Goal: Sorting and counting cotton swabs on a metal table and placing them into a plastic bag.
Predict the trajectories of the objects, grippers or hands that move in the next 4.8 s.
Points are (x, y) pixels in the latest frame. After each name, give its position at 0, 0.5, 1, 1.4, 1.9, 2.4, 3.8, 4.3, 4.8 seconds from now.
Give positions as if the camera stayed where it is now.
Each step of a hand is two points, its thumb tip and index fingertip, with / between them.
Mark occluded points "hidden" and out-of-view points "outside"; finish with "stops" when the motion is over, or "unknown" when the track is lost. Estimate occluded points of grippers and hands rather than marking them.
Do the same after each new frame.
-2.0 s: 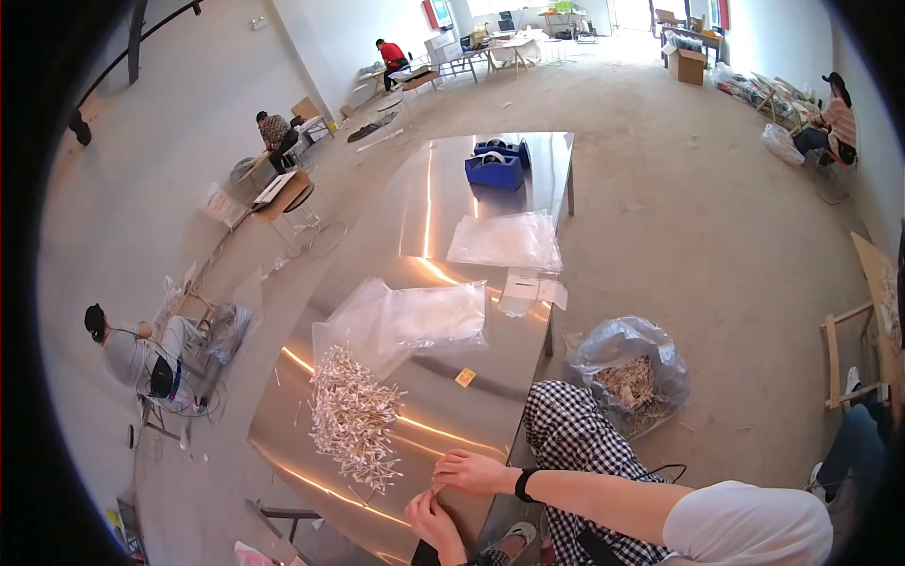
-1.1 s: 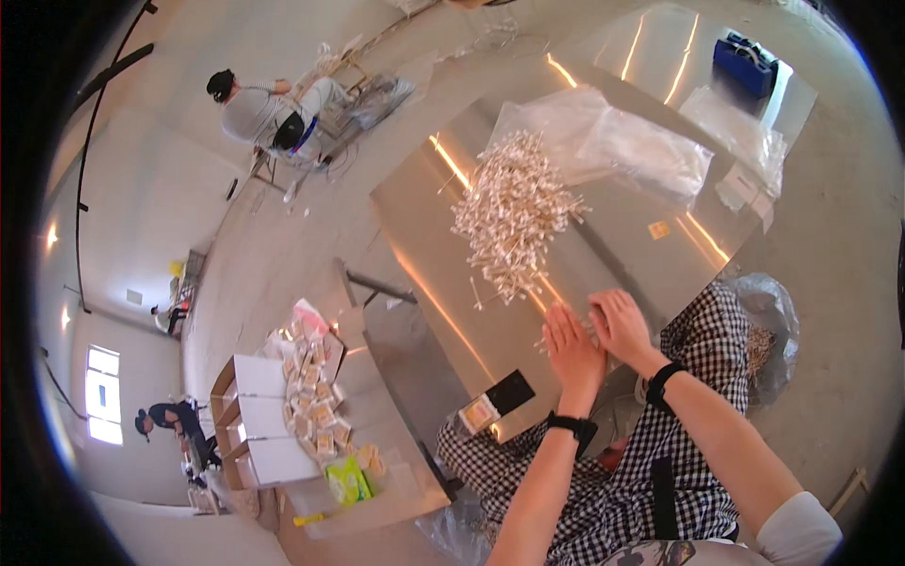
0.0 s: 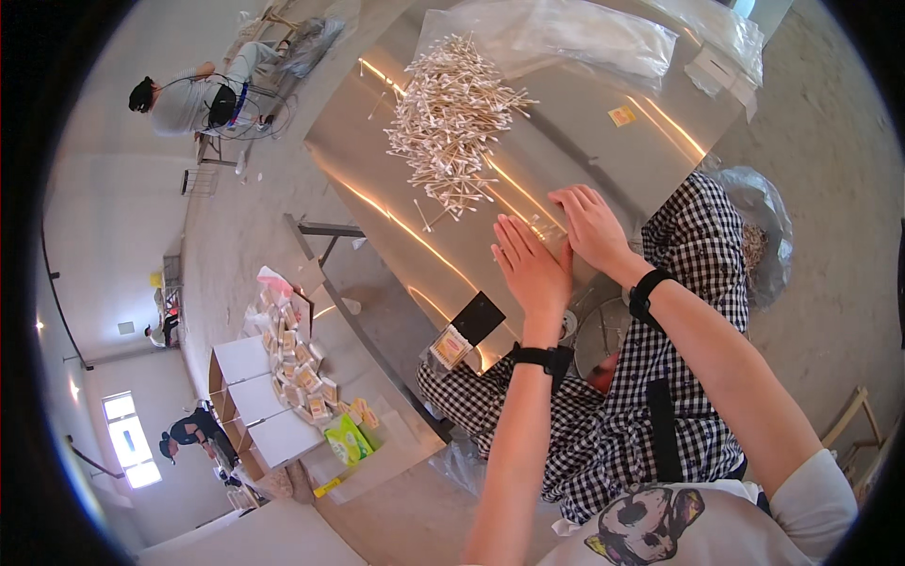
small bunch of cotton swabs: (542, 235) (537, 249) (533, 251) (533, 257) (536, 259) (536, 258) hidden hidden hidden
left hand: (564, 239)/(512, 218) (477, 263)/(452, 248) (475, 264)/(458, 245) (482, 274)/(467, 253) (574, 276)/(520, 249) (573, 275)/(518, 248) unknown
right hand: (567, 220)/(554, 195) (564, 207)/(556, 192) (543, 205)/(530, 196) (546, 209)/(525, 207) (550, 207)/(536, 201) (570, 247)/(567, 255) (567, 240)/(562, 247) (566, 235)/(557, 241) (564, 234)/(553, 238)

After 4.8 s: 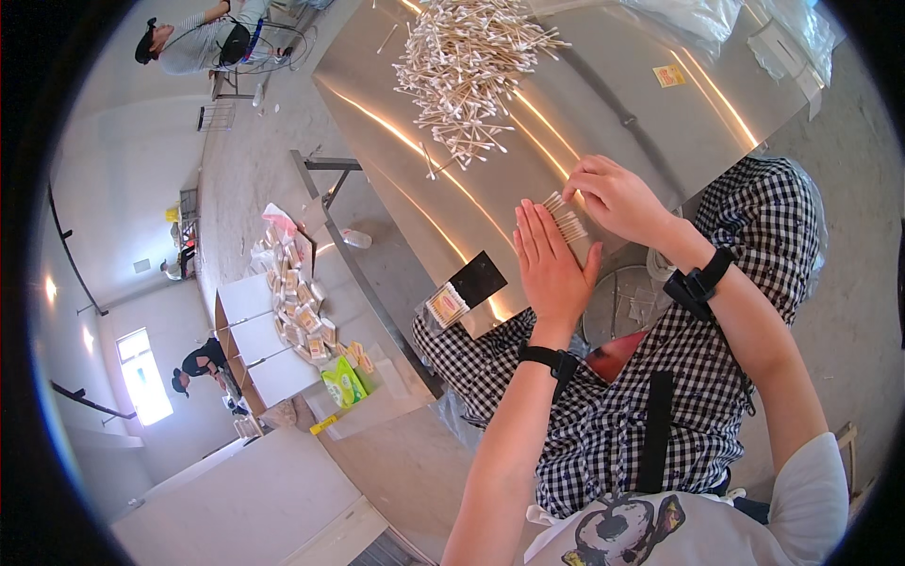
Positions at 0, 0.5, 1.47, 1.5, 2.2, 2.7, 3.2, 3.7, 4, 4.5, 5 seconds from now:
small clear plastic bag with yellow label: (447, 304) (447, 304) (447, 304) (447, 304) (447, 304) (447, 304) (447, 304) (447, 304) (447, 304) (476, 288) (479, 286)
small bunch of cotton swabs: hidden hidden (556, 231) (556, 231) (556, 231) (546, 244) (513, 254) (487, 272) (498, 264) (483, 281) (481, 283)
single cotton swab: (427, 160) (427, 160) (439, 161) (440, 167) (545, 214) hidden hidden hidden hidden hidden hidden
right hand: (589, 197)/(575, 200) (581, 194)/(567, 195) (574, 190)/(559, 183) (573, 190)/(559, 183) (565, 185)/(549, 172) (551, 199)/(545, 172) (508, 225)/(485, 196) (486, 246)/(464, 217) (488, 241)/(464, 215) (481, 252)/(452, 228) (476, 256)/(449, 231)

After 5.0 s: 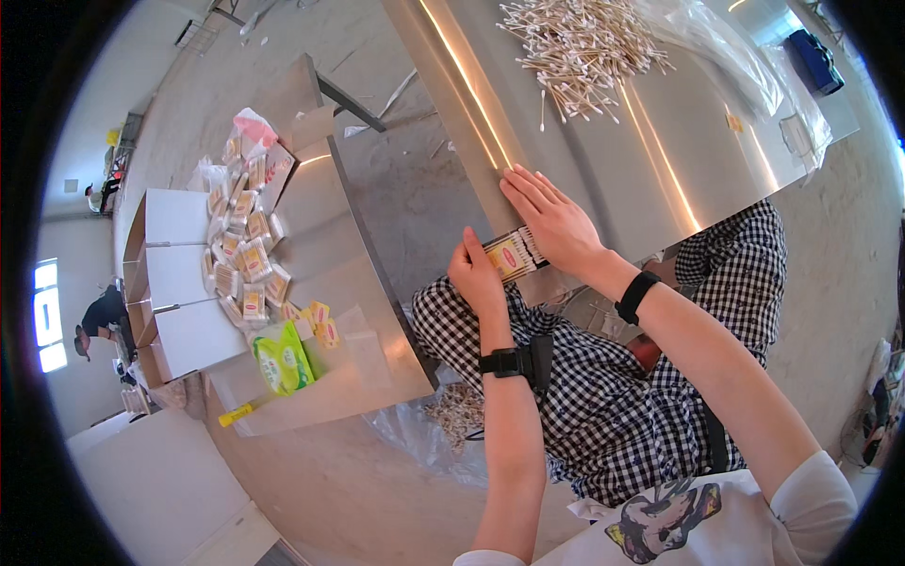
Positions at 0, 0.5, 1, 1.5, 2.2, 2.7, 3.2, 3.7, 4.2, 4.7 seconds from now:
small bunch of cotton swabs: (529, 248) (524, 249) (519, 250) (517, 254) (496, 255) hidden hidden hidden hidden hidden
left hand: (466, 228)/(481, 259) (467, 226)/(482, 256) (466, 225)/(481, 253) (454, 229)/(469, 238) (441, 240)/(456, 253) (443, 255)/(427, 247) (594, 280)/(598, 270) (709, 293)/(699, 274) (726, 293)/(711, 287) (724, 376)/(692, 370)
right hand: (525, 217)/(506, 182) (525, 217)/(505, 182) (519, 219)/(499, 184) (521, 192)/(506, 172) (566, 193)/(562, 167) (616, 188)/(618, 157) (612, 195)/(616, 162) (733, 249)/(748, 233) (738, 275)/(745, 271) (712, 366)/(720, 362)

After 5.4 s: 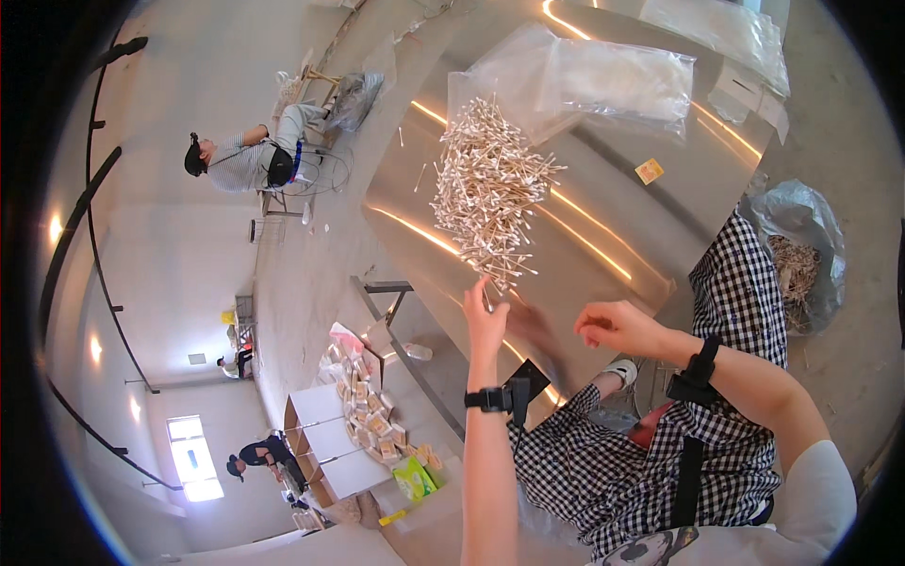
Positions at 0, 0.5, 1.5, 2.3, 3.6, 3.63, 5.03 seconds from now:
small bunch of cotton swabs: (496, 284) (568, 294) (589, 291) (591, 290) (587, 292) (584, 300) (583, 326)
left hand: (508, 303)/(493, 273) (584, 297)/(561, 281) (579, 326)/(548, 295) (547, 327)/(540, 318) (583, 349)/(581, 342) (590, 349)/(588, 342) (582, 338)/(574, 329)
right hand: (589, 326)/(583, 327) (598, 291)/(593, 287) (605, 297)/(573, 278) (599, 323)/(583, 305) (607, 283)/(597, 281) (604, 289)/(594, 286) (595, 314)/(589, 313)

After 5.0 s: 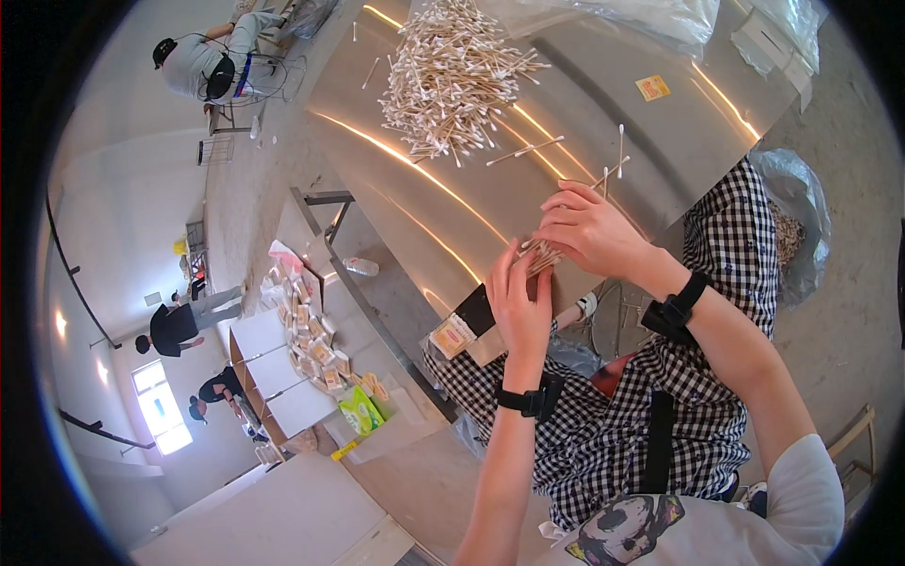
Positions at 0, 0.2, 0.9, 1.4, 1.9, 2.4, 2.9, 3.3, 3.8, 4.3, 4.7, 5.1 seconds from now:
small bunch of cotton swabs: (543, 253) (548, 240) (530, 233) (526, 244) (518, 225) (519, 249) (528, 260) (528, 260) (535, 256) hidden hidden hidden
left hand: (541, 267)/(532, 256) (539, 262)/(532, 250) (572, 254)/(512, 225) (592, 258)/(525, 231) (539, 231)/(477, 201) (463, 276)/(444, 254) (466, 267)/(461, 233) (484, 282)/(475, 245) (550, 266)/(481, 244) unknown
right hand: (559, 241)/(552, 239) (575, 224)/(564, 218) (586, 202)/(575, 195) (587, 187)/(563, 161) (576, 215)/(551, 189) (550, 195)/(536, 174) (539, 205)/(519, 191) (558, 218)/(535, 197) (565, 208)/(548, 185) (578, 243)/(577, 252) (581, 245)/(577, 253) (578, 237)/(573, 247)

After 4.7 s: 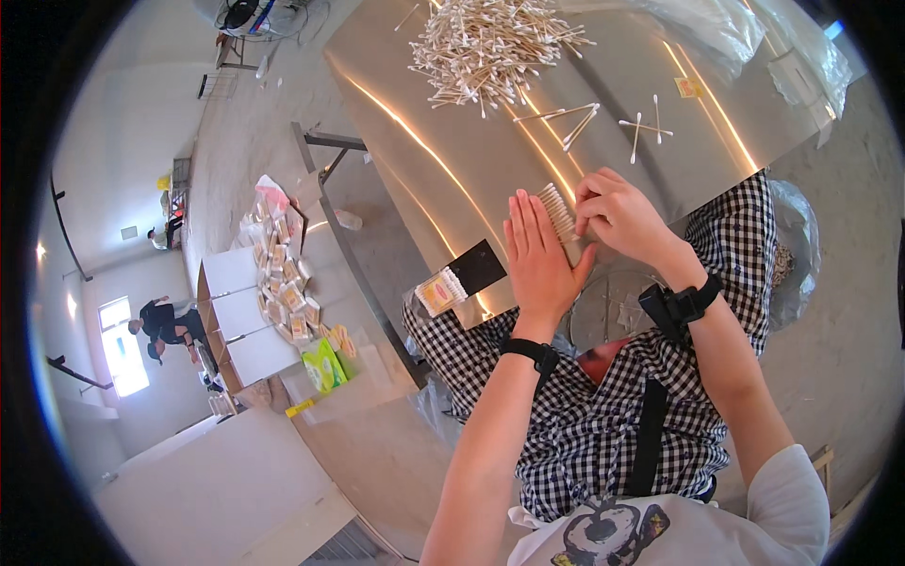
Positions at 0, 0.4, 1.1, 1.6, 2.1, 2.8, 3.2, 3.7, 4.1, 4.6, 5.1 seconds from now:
small clear plastic bag with yellow label: (440, 291) (440, 291) (440, 291) (440, 291) (440, 291) (440, 291) (440, 291) (440, 291) (440, 291) (440, 291) (460, 284)
small bunch of cotton swabs: hidden hidden hidden hidden hidden (559, 218) (558, 224) (556, 232) (548, 238) (495, 261) (479, 272)
pair of cotton swabs: hidden hidden hidden hidden hidden hidden (549, 188) (551, 148) (560, 144) stops
right hand: (595, 220)/(589, 227) (593, 211)/(586, 219) (592, 208)/(581, 211) (592, 204)/(577, 206) (590, 204)/(571, 199) (583, 199)/(568, 194) (567, 193)/(563, 190) (559, 173)/(558, 148) (543, 200)/(524, 165) (489, 233)/(473, 201) (474, 234)/(456, 206)

